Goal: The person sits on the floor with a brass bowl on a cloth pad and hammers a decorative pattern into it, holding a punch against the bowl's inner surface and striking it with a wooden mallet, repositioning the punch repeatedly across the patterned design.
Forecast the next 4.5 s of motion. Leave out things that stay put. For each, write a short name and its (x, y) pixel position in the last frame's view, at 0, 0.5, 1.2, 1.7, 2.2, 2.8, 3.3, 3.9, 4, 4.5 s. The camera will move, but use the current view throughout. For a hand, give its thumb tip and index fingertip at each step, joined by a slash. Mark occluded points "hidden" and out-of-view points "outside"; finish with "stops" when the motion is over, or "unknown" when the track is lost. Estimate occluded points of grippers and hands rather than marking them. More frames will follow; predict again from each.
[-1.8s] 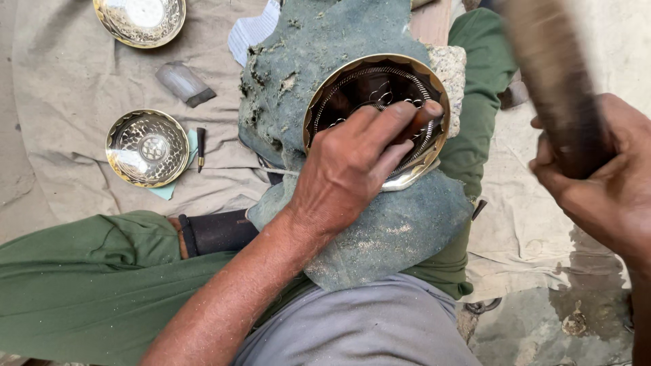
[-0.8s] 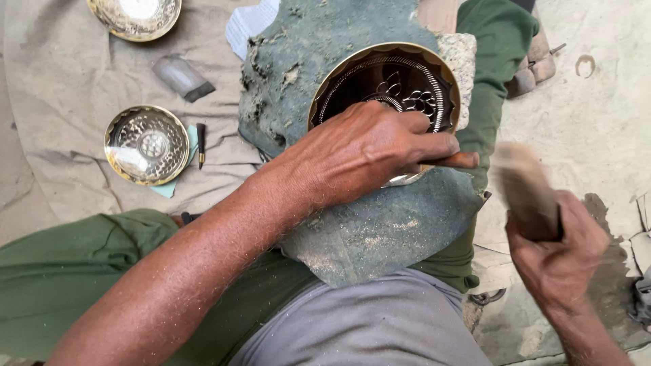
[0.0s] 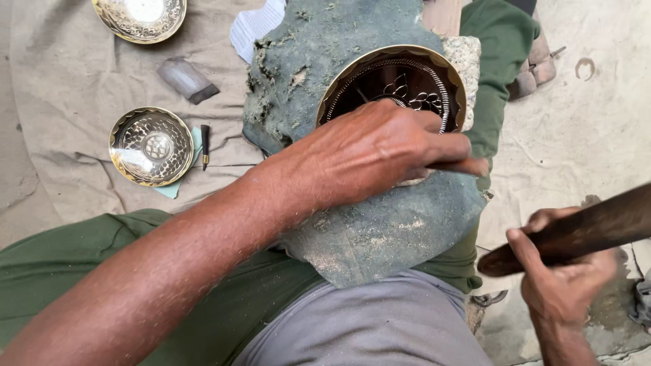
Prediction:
wooden mallet stick: (580, 232) (541, 239) (571, 199) (535, 80) (565, 41) (584, 220) (546, 223) (494, 231) (530, 251) (500, 236)
wooden-handled punch: (458, 165) (455, 177) (446, 147) (405, 121) (368, 127) (446, 150) (447, 165) (442, 189) (442, 195) (441, 177)
left hand: (454, 168)/(453, 157) (464, 190)/(439, 175) (423, 145)/(454, 135) (399, 148)/(406, 104) (380, 145)/(364, 122) (425, 168)/(465, 136) (449, 172)/(442, 156) (456, 203)/(418, 185) (456, 206)/(422, 187) (445, 177)/(438, 165)
right hand: (517, 228)/(547, 220) (477, 260)/(496, 258) (499, 230)/(531, 210) (536, 150)/(546, 108) (527, 112)/(533, 60) (530, 229)/(556, 188) (490, 257)/(506, 245) (470, 255)/(487, 257) (468, 256)/(483, 259) (465, 269)/(478, 260)

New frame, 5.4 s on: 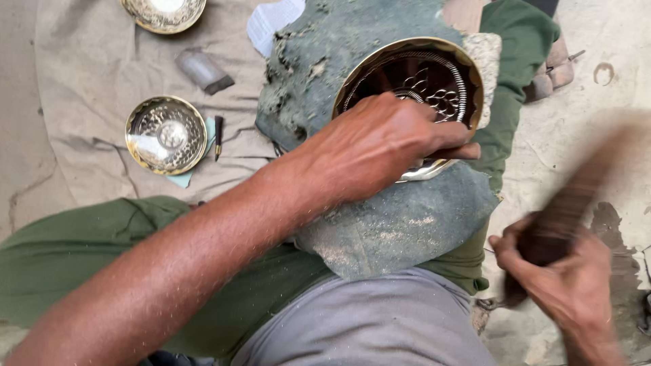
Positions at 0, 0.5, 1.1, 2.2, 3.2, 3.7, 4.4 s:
wooden mallet stick: (565, 208) (617, 156) (590, 177) (536, 149) (498, 74) (528, 46) (606, 111)
wooden-handled punch: (455, 151) (417, 116) (438, 126) (437, 127) (356, 117) (369, 111) (412, 110)
left hand: (453, 148)/(457, 141) (407, 146)/(419, 98) (420, 150)/(450, 110) (406, 135)/(430, 111) (377, 130)/(356, 102) (386, 131)/(368, 101) (403, 137)/(405, 92)
right hand: (494, 237)/(509, 227) (529, 183)/(552, 157) (520, 212)/(549, 189) (504, 216)/(526, 200) (550, 129)/(554, 81) (541, 117)/(539, 55) (530, 186)/(547, 148)

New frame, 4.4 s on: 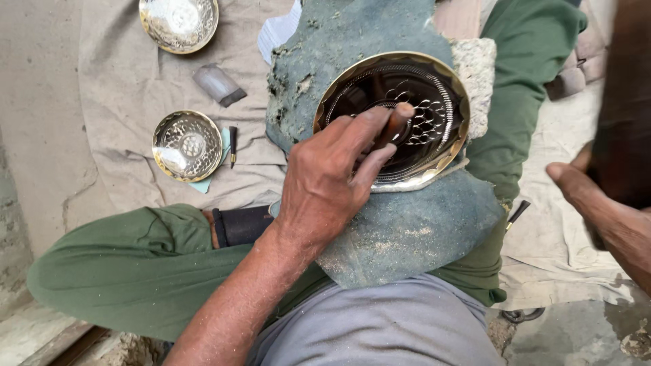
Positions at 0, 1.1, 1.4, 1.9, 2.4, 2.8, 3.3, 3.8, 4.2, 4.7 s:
wooden mallet stick: (626, 112) (491, 227) (571, 237) (568, 119) (504, 105) (492, 118) (624, 200) (595, 216) (582, 234) (519, 229)
wooden-handled punch: (395, 124) (436, 175) (436, 150) (398, 123) (356, 122) (362, 126) (396, 125) (428, 145) (435, 147) (441, 164)
left hand: (389, 151)/(385, 108) (429, 170)/(435, 163) (407, 147)/(428, 136) (382, 149)/(398, 110) (371, 139)/(351, 108) (377, 140)/(360, 111) (390, 150)/(389, 109) (404, 158)/(424, 129) (409, 157)/(434, 137) (434, 166)/(433, 150)
right hand: (540, 195)/(560, 153) (467, 269)/(488, 255) (488, 252)/(503, 240) (521, 207)/(553, 144) (556, 164)/(561, 102) (555, 157)/(537, 115) (557, 190)/(579, 176) (515, 235)/(540, 187) (539, 245)/(568, 220) (466, 266)/(487, 254)

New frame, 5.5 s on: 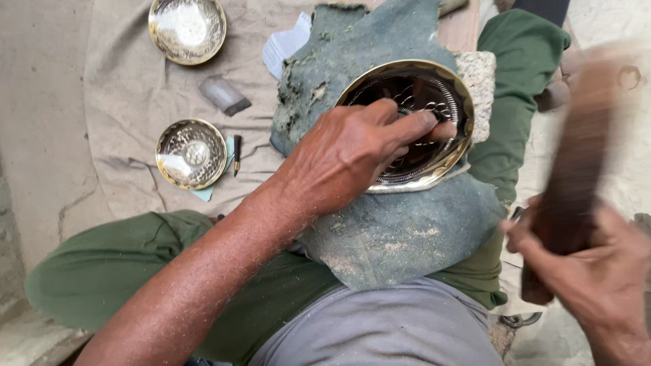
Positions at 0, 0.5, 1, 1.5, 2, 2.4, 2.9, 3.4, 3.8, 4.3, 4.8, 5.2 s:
wooden mallet stick: (575, 173) (548, 122) (490, 128) (553, 118) (541, 201) (605, 226) (502, 133) (514, 199) (504, 200) (511, 138) (593, 112) (509, 200)
wooden-handled punch: (434, 133) (369, 123) (377, 129) (411, 119) (445, 149) (383, 113) (397, 123) (444, 149) (446, 155) (406, 119) (331, 159) hidden
left hand: (406, 144)/(431, 118) (384, 134)/(367, 107) (387, 137)/(372, 103) (402, 143)/(407, 104) (404, 149)/(441, 130) (390, 138)/(383, 96) (394, 139)/(389, 107) (415, 148)/(439, 135) (414, 155)/(441, 137) (397, 140)/(398, 106) (367, 173)/(342, 145) (450, 341)/(453, 312)
right hand: (504, 232)/(525, 217) (529, 200)/(554, 185) (552, 183)/(559, 150) (525, 209)/(548, 193) (493, 246)/(510, 233) (544, 226)/(565, 204) (534, 196)/(558, 175) (501, 253)/(525, 241) (499, 250)/(523, 237) (531, 197)/(550, 182) (539, 180)/(563, 167) (482, 210)/(485, 201)

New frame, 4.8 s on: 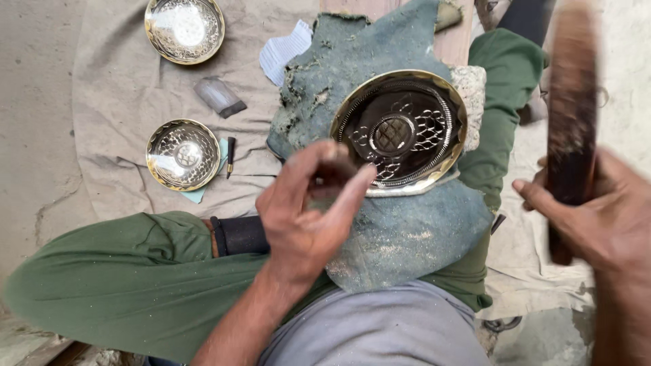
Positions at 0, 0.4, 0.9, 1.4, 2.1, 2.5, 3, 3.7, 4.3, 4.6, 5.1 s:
wooden mallet stick: (572, 127) (498, 209) (502, 200) (495, 199) (511, 186) (642, 98) (543, 68) (478, 99) (589, 58) (582, 127) (521, 188)
wooden-handled punch: (334, 163) hidden hidden hidden (394, 129) (413, 126) (415, 122) (389, 134) (425, 124) (455, 136) (472, 167)
left hand: (369, 177)/(345, 149) (444, 341)/(446, 312) (435, 327)/(446, 310) (410, 304)/(431, 294) (406, 156)/(399, 112) (420, 146)/(416, 107) (416, 141)/(410, 109) (408, 143)/(386, 128) (427, 149)/(418, 111) (435, 159)/(446, 119) (443, 162)/(478, 147)
right hand: (524, 189)/(545, 177) (469, 217)/(472, 208) (468, 191)/(473, 181) (461, 195)/(469, 185) (484, 213)/(492, 189) (557, 194)/(569, 174) (589, 137)/(602, 82) (584, 104)/(575, 79) (592, 150)/(594, 124) (622, 165)/(615, 158) (515, 223)/(525, 221)

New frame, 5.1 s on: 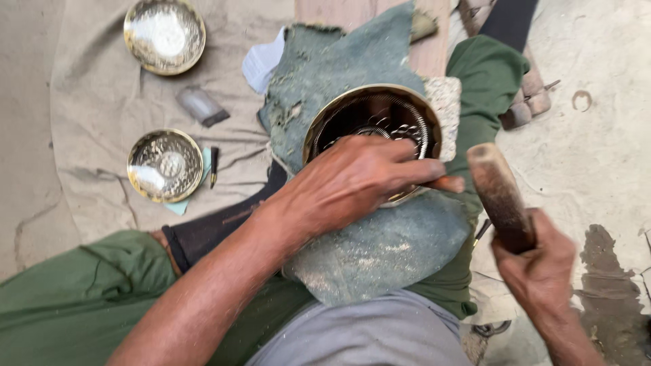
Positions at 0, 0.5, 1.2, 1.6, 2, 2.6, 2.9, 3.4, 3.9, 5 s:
wooden mallet stick: (500, 198) (471, 282) (471, 282) (450, 259) (582, 263) (505, 138) (459, 144) (439, 102) (560, 104) (536, 247)
wooden-handled punch: (442, 183) (394, 101) (381, 99) (384, 153) (379, 144) (388, 150) (361, 161) (364, 153) (397, 148) (438, 203)
ragged blue-green cloth pad: (338, 75) (338, 75) (393, 59) (358, 74) stops
left hand: (415, 178)/(448, 163) (388, 127)/(395, 80) (384, 122)/(384, 86) (381, 174)/(382, 134) (390, 169)/(381, 124) (389, 169)/(377, 140) (379, 169)/(358, 151) (383, 169)/(360, 143) (400, 174)/(391, 136) (417, 197)/(428, 193)
right hand: (498, 233)/(507, 230) (485, 162)/(498, 136) (489, 64)/(493, 49) (439, 269)/(446, 218) (509, 281)/(541, 219) (544, 175)/(547, 133) (526, 150)/(509, 94) (529, 136)/(504, 83) (557, 176)/(547, 136) (498, 239)/(512, 242)

